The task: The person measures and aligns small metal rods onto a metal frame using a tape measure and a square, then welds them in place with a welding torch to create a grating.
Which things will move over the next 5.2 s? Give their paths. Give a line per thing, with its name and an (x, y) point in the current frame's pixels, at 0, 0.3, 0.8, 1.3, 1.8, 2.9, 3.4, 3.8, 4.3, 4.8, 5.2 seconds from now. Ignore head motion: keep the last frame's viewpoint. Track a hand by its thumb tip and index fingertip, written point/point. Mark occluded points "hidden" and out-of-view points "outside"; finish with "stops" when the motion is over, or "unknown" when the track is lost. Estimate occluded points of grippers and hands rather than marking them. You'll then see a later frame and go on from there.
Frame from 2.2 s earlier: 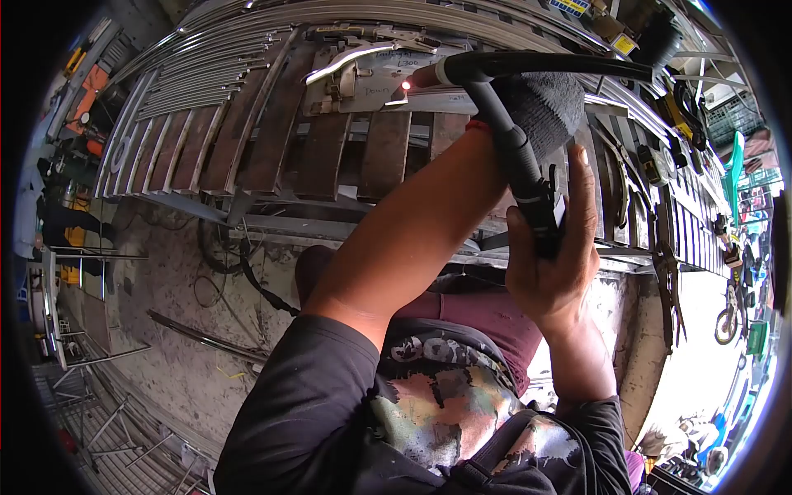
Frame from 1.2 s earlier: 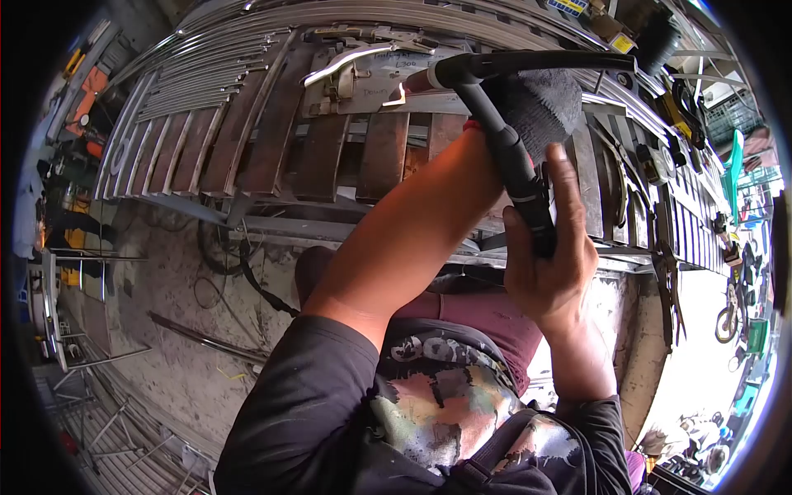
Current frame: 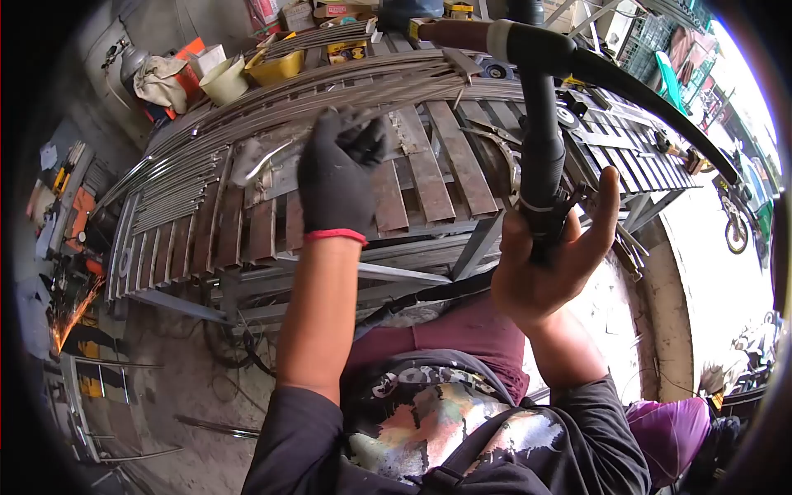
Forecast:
black TIG welding torch: (542, 136) (527, 143) (426, 125) (418, 109) (416, 173) (385, 210) stops
steel rod grating frame: (377, 130) (379, 151) (392, 180) (371, 191) (397, 165) (392, 163) (401, 163) stops
left hand: (329, 113)/(352, 109) (395, 159)/(401, 147) (430, 213)/(435, 215) (409, 178)/(387, 164) (424, 165)/(411, 157) (425, 168)/(416, 164) (435, 168)/(426, 161) (432, 175)/(424, 163) (430, 163)/(423, 157) (425, 173)/(416, 166) (434, 164)/(423, 159)
right hand: (509, 218)/(608, 179) (502, 219)/(589, 176) (446, 179)/(497, 113) (431, 166)/(480, 94) (443, 243)/(467, 171) (414, 254)/(416, 201) (417, 257)/(412, 202) (413, 253)/(401, 197) (421, 255)/(409, 205) stops

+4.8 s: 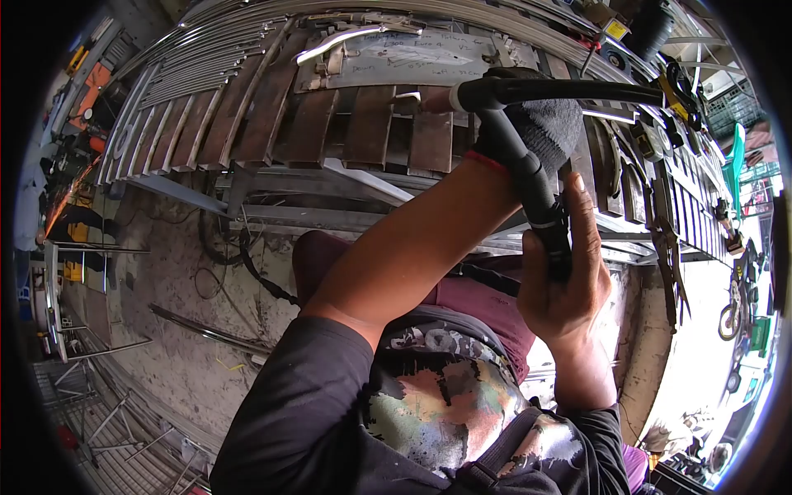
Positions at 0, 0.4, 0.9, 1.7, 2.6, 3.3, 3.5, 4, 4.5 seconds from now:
black TIG welding torch: (526, 166) (522, 166) (527, 168) (645, 162) (672, 183) (620, 154) (568, 127) (533, 96) (591, 124)
steel rod grating frame: (520, 108) (519, 108) (518, 108) (515, 107) (493, 64) (501, 62) (499, 62) (500, 67) (474, 82)
left hand: (549, 134)/(537, 120) (558, 127)/(546, 116) (551, 125)/(537, 121) (545, 123)/(533, 122) (541, 100)/(532, 43) (529, 44)/(541, 45) (509, 55)/(512, 33) (540, 76)/(525, 60) (501, 72)/(490, 59)
right hand: (539, 235)/(576, 177) (541, 238)/(568, 179) (539, 237)/(575, 181) (608, 237)/(691, 226) (637, 249)/(705, 238) (600, 235)/(661, 199) (568, 206)/(622, 154) (538, 163)/(585, 114) (576, 173)/(625, 150)

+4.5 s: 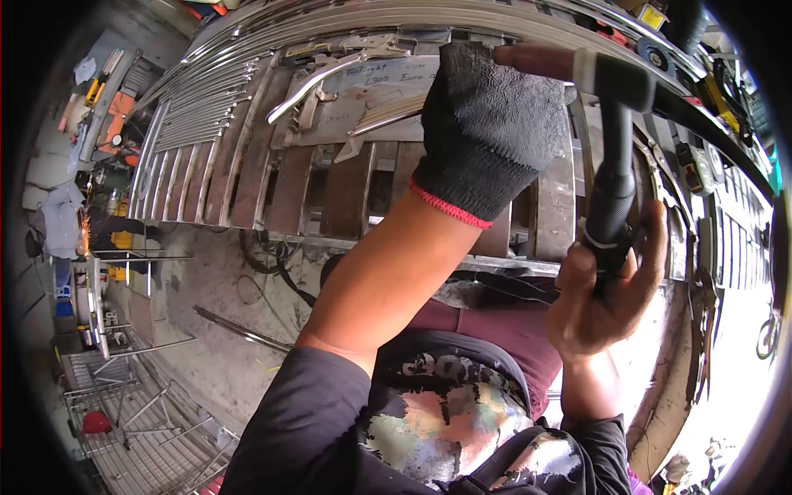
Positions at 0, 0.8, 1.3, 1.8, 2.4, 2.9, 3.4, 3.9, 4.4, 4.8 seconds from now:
black TIG welding torch: (615, 179) (612, 198) (560, 201) (667, 213) (661, 205) (587, 235) (451, 279) (452, 279) (571, 216) (548, 202)
steel rod grating frame: (476, 109) (455, 111) (489, 103) (486, 136) (479, 135) (487, 106) (490, 73) (492, 79) (518, 108) (518, 120)
left hand: (509, 93)/(494, 77) (525, 113)/(512, 96) (555, 121)/(542, 100) (536, 167)/(520, 139) (526, 177)/(506, 151) (485, 116)/(474, 113) (487, 55)/(465, 60) (490, 42)/(472, 47) (572, 101)/(556, 71) (571, 126)/(558, 112)
right hand: (584, 255)/(660, 216) (573, 273)/(649, 217) (554, 287)/(635, 227) (622, 289)/(699, 252) (623, 273)/(694, 235) (563, 321)/(649, 260) (490, 336)/(545, 296) (499, 343)/(550, 297) (558, 312)/(636, 255) (548, 303)/(617, 238)

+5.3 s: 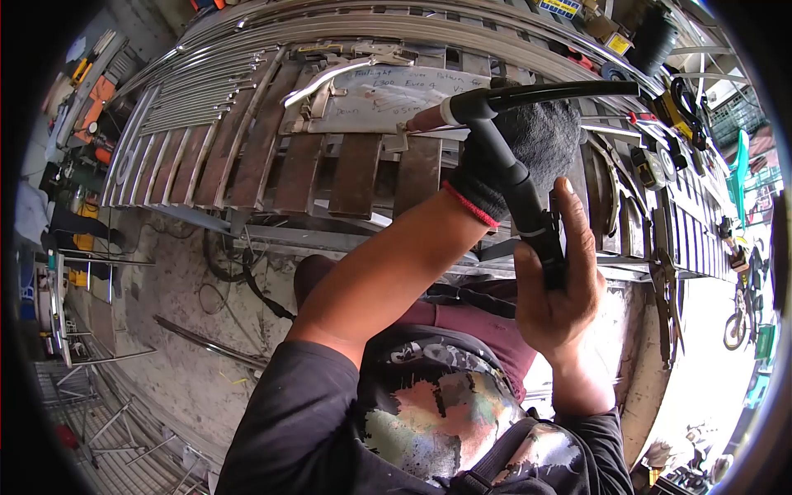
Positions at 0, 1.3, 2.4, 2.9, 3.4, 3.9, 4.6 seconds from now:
black TIG welding torch: (514, 173) (507, 177) (512, 181) (505, 184) (506, 185) (515, 188) (660, 234)
steel rod grating frame: (514, 126) (513, 128) (512, 128) (512, 129) (512, 130) (515, 130) (499, 163)
left hand: (561, 134)/(553, 118) (538, 137)/(530, 124) (554, 131)/(545, 119) (547, 132)/(537, 124) (552, 136)/(545, 126) (564, 145)/(566, 129) (536, 183)/(520, 176)
right hand: (529, 249)/(565, 184) (519, 249)/(549, 184) (523, 252)/(562, 194) (520, 252)/(553, 190) (519, 253)/(557, 196) (525, 255)/(591, 202) (629, 279)/(677, 254)

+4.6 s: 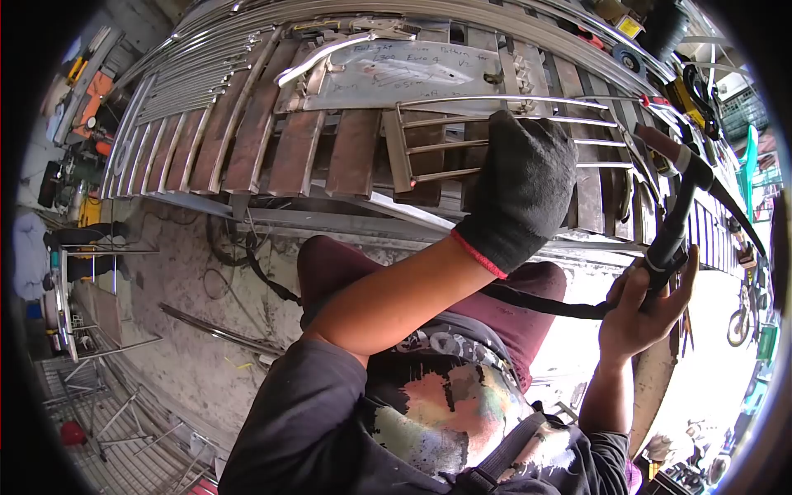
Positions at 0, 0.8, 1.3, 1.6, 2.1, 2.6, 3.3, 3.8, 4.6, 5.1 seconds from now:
black TIG welding torch: (677, 223) (713, 284) (717, 305) (721, 306) (728, 309) (722, 299) (708, 215) (651, 103) (643, 148) (721, 186)
steel rod grating frame: (507, 140) (509, 104) (508, 113) (482, 90) (500, 93) (478, 82) (467, 83) (422, 86) outside outside
left hand: (547, 163)/(530, 154) (566, 148)/(557, 136) (561, 139)/(550, 124) (552, 133)/(538, 121) (549, 153)/(543, 125) (513, 126)/(508, 109) (463, 132)/(465, 115) (451, 141)/(446, 129) outside outside
right hand: (644, 269)/(693, 246) (666, 329)/(710, 307) (666, 350)/(712, 330) (666, 351)/(713, 331) (669, 353)/(713, 333) (667, 345)/(710, 325) (679, 269)/(716, 251) (646, 150)/(663, 137) (658, 205)/(659, 196) (721, 230)/(725, 232)

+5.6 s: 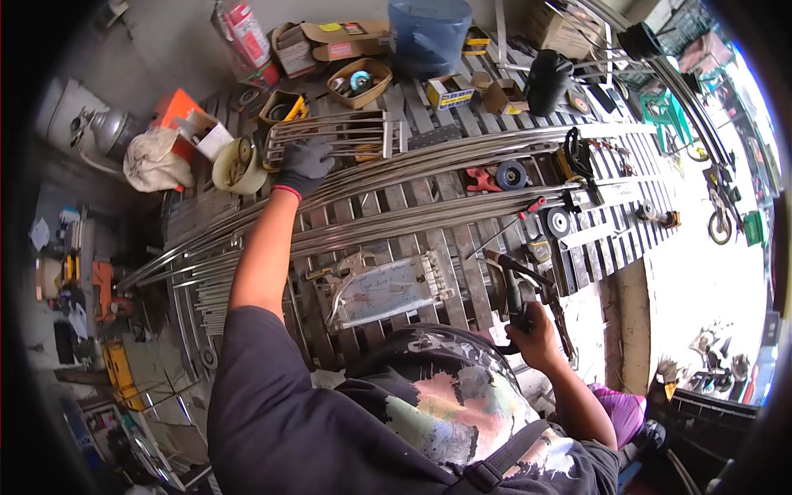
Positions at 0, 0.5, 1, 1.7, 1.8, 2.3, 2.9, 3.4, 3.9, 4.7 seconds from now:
black TIG welding torch: (514, 295) (486, 306) (527, 327) (503, 309) (502, 313) (478, 297) (385, 318) (376, 318) (391, 308) (281, 370)
steel rod grating frame: (332, 139) (330, 159) (337, 161) (350, 127) (344, 130) (329, 131) stops
left hand: (330, 156)/(327, 150) (323, 176)/(326, 165) (326, 168)/(326, 167) (337, 143)/(331, 135) (331, 137)/(328, 128) (352, 245)/(345, 218) (393, 337)/(395, 315) (389, 347)/(392, 330) (398, 346)/(402, 333) (314, 384)/(317, 377)
right hand: (508, 330)/(522, 311) (492, 345)/(504, 322) (514, 363)/(530, 344) (499, 347)/(515, 326) (497, 343)/(512, 322) (483, 332)/(490, 315) (410, 350)/(410, 325) (397, 343)/(401, 326) (396, 348)/(405, 319) (423, 351)/(411, 343)

